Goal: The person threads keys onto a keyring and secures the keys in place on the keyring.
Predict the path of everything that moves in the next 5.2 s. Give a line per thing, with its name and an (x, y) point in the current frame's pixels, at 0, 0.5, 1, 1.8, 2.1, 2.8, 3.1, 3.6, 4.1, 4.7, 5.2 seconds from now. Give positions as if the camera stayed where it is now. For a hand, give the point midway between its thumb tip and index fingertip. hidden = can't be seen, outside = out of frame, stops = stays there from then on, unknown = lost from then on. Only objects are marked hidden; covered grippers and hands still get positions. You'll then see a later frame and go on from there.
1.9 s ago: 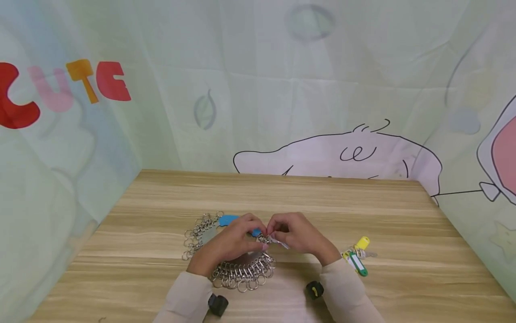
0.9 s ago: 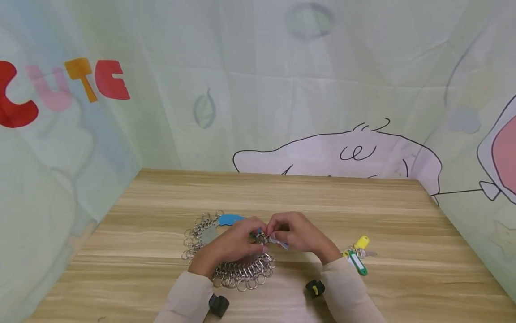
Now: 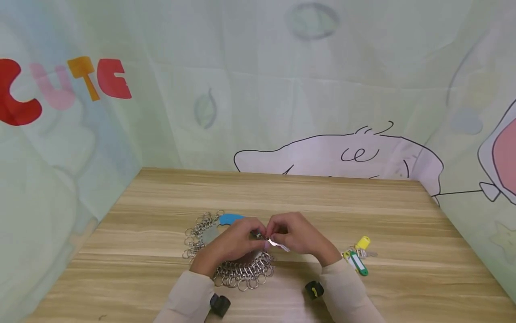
key with blue tag: (279, 244) (278, 241) (292, 243) (294, 239) (294, 238) (297, 240) (298, 239) (298, 239) (298, 239) (298, 239) hidden
left hand: (260, 240) (259, 243) (258, 240) (257, 238) (256, 238) (256, 237) (258, 227) (264, 255) (262, 260) (264, 258) (262, 241)
right hand: (260, 236) (261, 232) (277, 235) (282, 236) (284, 234) (293, 229) (297, 215) (296, 210) (296, 209) (297, 210) (271, 229)

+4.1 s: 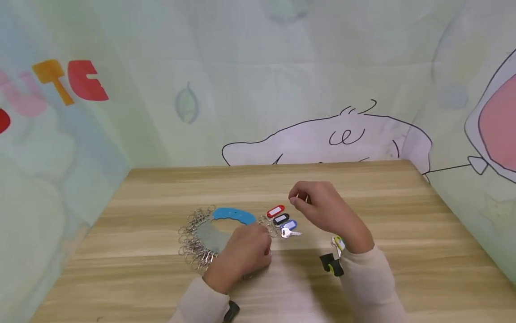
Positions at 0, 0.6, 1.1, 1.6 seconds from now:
left hand: (254, 251) (255, 250) (252, 233) (251, 230)
right hand: (281, 201) (282, 201) (260, 222) (253, 228)

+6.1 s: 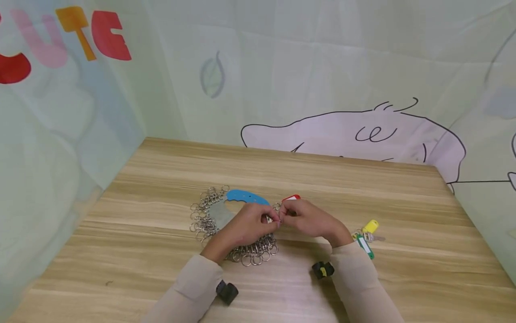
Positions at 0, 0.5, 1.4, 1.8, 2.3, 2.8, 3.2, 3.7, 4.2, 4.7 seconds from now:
key with yellow tag: (370, 228) (370, 228) (369, 224) (352, 197) (348, 189) (341, 185) (336, 189) (298, 229) (294, 233) (295, 233)
right hand: (272, 218) (295, 210) (354, 214) (339, 188) (345, 174) (334, 173) (325, 176) (275, 213) (269, 218) (270, 218)

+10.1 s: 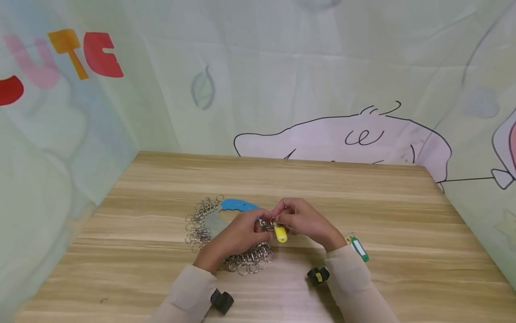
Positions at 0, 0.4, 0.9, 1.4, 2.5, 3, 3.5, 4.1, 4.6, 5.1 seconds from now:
key with yellow tag: (281, 233) (282, 234) (284, 236) (284, 238) (286, 235) (287, 232) (287, 233) (287, 232) (305, 239) (308, 243)
left hand: (264, 226) (264, 229) (262, 230) (263, 231) (263, 228) (262, 228) (263, 229) (264, 233) (263, 233) (258, 237)
right hand: (266, 217) (266, 217) (265, 219) (265, 222) (266, 222) (265, 221) (264, 223) (266, 220) (285, 231) (291, 235)

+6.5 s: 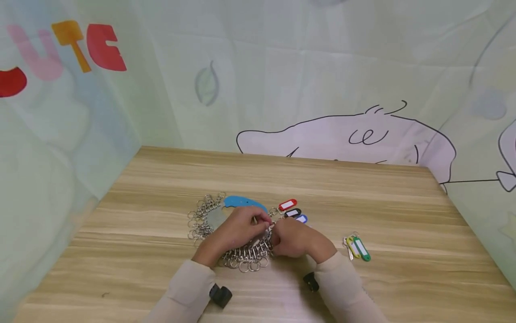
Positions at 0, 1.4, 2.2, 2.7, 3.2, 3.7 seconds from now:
right hand: (271, 247) (270, 235) (270, 230) (269, 229) stops

